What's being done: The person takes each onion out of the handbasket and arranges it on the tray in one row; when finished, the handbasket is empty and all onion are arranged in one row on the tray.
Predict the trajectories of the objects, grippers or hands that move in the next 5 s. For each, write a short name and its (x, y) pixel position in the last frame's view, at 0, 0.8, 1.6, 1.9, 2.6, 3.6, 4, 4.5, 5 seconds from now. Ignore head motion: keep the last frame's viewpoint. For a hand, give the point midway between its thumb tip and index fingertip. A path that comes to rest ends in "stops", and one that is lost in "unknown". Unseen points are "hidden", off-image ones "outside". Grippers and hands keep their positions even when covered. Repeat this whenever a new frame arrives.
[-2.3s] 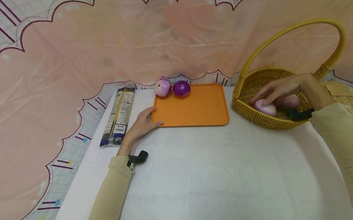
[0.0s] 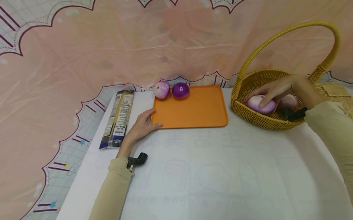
light purple onion: (261, 105) (261, 96) (253, 107) (239, 107) (212, 98) (202, 83) (200, 83) (199, 86) (198, 87)
right hand: (248, 103) (248, 94) (242, 108) (228, 108) (202, 92) (195, 80) (194, 80) (193, 82) (190, 83)

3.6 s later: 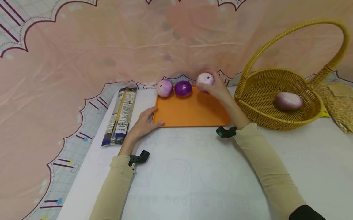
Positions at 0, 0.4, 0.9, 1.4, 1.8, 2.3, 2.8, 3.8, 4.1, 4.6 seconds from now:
light purple onion: (205, 82) (204, 82) (202, 84) (201, 86) (198, 86) (196, 86) (199, 87) stops
right hand: (198, 78) (197, 78) (196, 80) (193, 81) (191, 82) (190, 82) (194, 78) (201, 74) (207, 74) (238, 73)

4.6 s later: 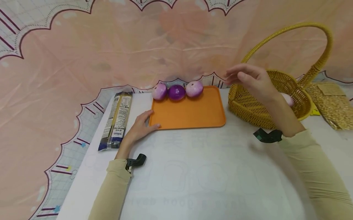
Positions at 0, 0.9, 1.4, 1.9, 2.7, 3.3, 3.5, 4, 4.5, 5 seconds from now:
pale whitish-purple onion: (285, 100) (285, 100) (285, 100) (285, 100) (278, 100) (277, 99) (275, 96) (272, 90) (266, 94) (259, 98)
right hand: (229, 74) (254, 81) (264, 87) (266, 92) (265, 96) (265, 94) (262, 90) (257, 85) (251, 88) (245, 96)

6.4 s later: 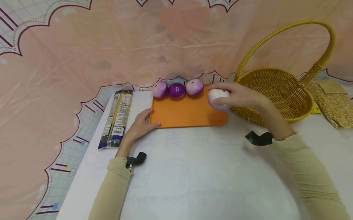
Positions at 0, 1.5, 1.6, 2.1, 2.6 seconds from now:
pale whitish-purple onion: (220, 99) (212, 81) (213, 82) (212, 85) hidden
right hand: (206, 96) (208, 74) (209, 75) (208, 78) unknown

